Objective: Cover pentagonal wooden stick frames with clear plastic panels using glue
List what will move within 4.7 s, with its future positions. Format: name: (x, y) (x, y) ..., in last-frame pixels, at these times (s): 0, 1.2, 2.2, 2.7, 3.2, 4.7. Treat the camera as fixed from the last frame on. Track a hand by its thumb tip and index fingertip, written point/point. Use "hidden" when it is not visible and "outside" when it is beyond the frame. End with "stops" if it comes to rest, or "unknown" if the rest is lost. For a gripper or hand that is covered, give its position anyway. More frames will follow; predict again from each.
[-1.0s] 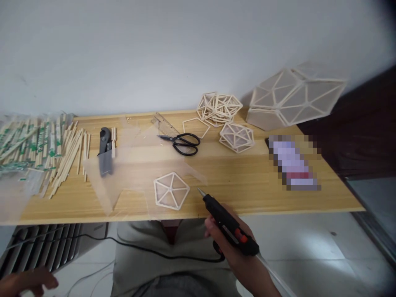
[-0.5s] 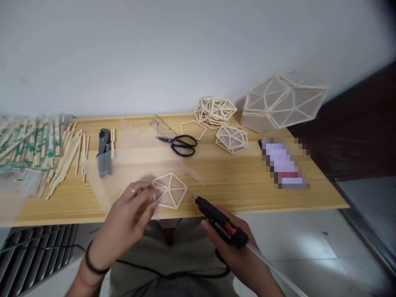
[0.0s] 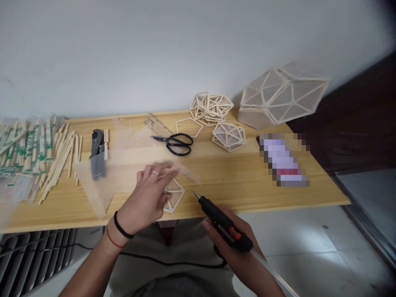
black hot glue gun: (225, 224) (205, 233) (209, 227) (210, 222) (212, 217) (219, 215)
left hand: (163, 193)/(179, 175) (168, 193)/(177, 200) (171, 193)/(182, 199) (173, 193)/(184, 198) (175, 193)/(186, 194) (166, 218)/(186, 201)
right hand: (205, 219)/(208, 228) (192, 233)/(195, 245) (195, 225)/(201, 240) (196, 219)/(205, 238) (199, 215)/(201, 231) (204, 212)/(212, 229)

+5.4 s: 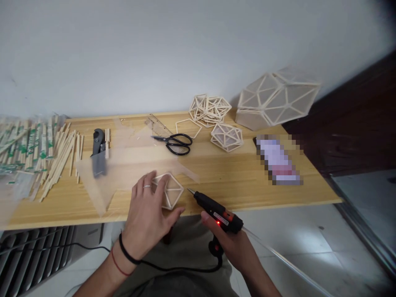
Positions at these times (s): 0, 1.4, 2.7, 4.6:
black hot glue gun: (218, 213) (206, 236) (203, 227) (209, 218)
pentagonal stick frame with plastic panel: (166, 191) (160, 197) stops
left hand: (177, 203)/(168, 176) (164, 199)/(164, 206) (168, 199)/(166, 207) (161, 214)/(169, 209)
right hand: (203, 211)/(205, 216) (192, 240)/(200, 247) (191, 224)/(199, 239) (195, 213)/(193, 221)

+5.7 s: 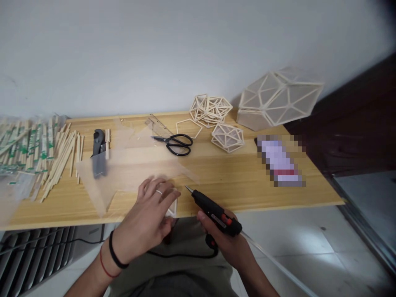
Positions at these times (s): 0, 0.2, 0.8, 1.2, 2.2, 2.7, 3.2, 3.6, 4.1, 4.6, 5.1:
black hot glue gun: (217, 214) (220, 218) (214, 234) (206, 236) (206, 229) (204, 220) (204, 215) (203, 213) (203, 216) (213, 229) (213, 227)
left hand: (165, 215)/(183, 196) (165, 212)/(181, 197) (172, 199)/(172, 206) (173, 198)/(168, 211) (170, 199)/(170, 211) (169, 199)/(170, 210) (169, 199)/(170, 211) (169, 199)/(170, 211) (172, 199)/(172, 210) (172, 201)/(179, 200) (166, 212)/(179, 213)
right hand: (199, 210)/(204, 227) (202, 215)/(206, 225) (198, 233)/(208, 245) (192, 237)/(197, 249) (192, 226)/(202, 242) (190, 218)/(200, 235) (191, 212)/(204, 229) (190, 211)/(205, 231) (190, 214)/(203, 231) (198, 228)/(202, 240) (198, 226)/(202, 239)

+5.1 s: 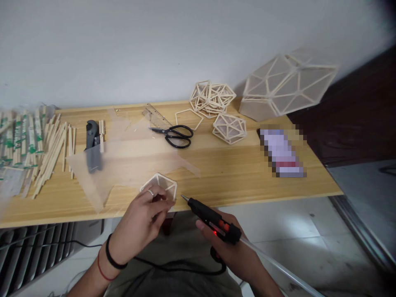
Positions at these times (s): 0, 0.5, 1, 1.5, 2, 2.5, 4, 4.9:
black hot glue gun: (214, 220) (213, 219) (214, 218) (212, 224) (207, 234) (214, 234) (207, 229) (240, 202)
left hand: (165, 206)/(178, 207) (174, 205)/(182, 188) (170, 215)/(180, 202) (161, 216)/(167, 213) (168, 209)/(170, 208) (166, 208)/(170, 211) (165, 212)/(172, 210) (161, 214)/(169, 218)
right hand: (199, 220)/(202, 231) (197, 219)/(196, 224) (198, 217)/(197, 223) (196, 224)/(196, 231) (191, 233)/(204, 248) (197, 234)/(208, 248) (193, 232)/(197, 231) (229, 197)/(215, 199)

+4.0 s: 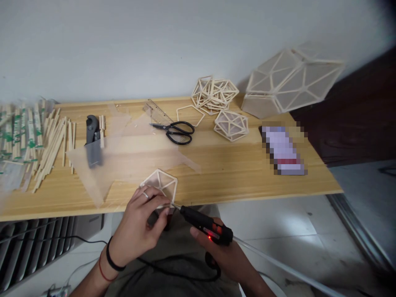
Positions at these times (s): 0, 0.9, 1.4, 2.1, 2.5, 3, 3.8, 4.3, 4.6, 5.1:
black hot glue gun: (207, 225) (243, 200) (214, 162) (212, 158) stops
pentagonal stick frame with plastic panel: (160, 189) (159, 189) (159, 189) (155, 177) (144, 118) (147, 111) (148, 120) (151, 115) (151, 113) (154, 119)
left hand: (165, 207)/(173, 206) (161, 209)/(169, 213) (161, 205)/(161, 170) (157, 191)/(148, 160) (156, 142)/(110, 76) (129, 108)/(131, 116) (134, 114)/(135, 122) (131, 112)/(137, 116) (143, 123)/(141, 135) (146, 127)/(143, 139)
right hand: (193, 227)/(196, 226) (230, 193)/(215, 195) (208, 165)/(202, 182) (201, 167)/(207, 192) (150, 127)/(163, 154) (152, 105)/(154, 129) (163, 103)/(163, 133) (161, 113)/(167, 133) (165, 106)/(163, 128) (168, 102)/(166, 114)

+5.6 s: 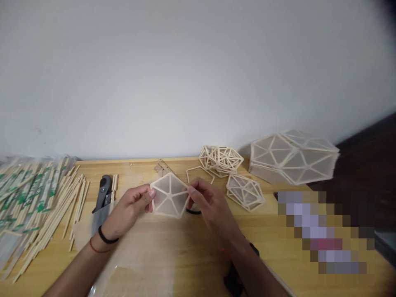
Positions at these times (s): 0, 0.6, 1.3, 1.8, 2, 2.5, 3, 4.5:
pentagonal stick frame with plastic panel: (170, 195) (168, 197) (165, 191) (166, 192) (167, 194) (174, 204) (147, 173) (165, 193)
left hand: (156, 189)/(151, 210) (153, 189)/(149, 208) (149, 186)/(148, 203) (149, 188)/(149, 205) (149, 189)/(149, 206) (157, 195)/(155, 214) (133, 176)/(138, 187) (146, 188)/(145, 207)
right hand: (185, 185)/(189, 197) (190, 190)/(192, 200) (192, 178)/(189, 192) (189, 181)/(194, 188) (190, 180)/(193, 189) (194, 180)/(199, 202) (186, 184)/(196, 191) (187, 180)/(178, 189)

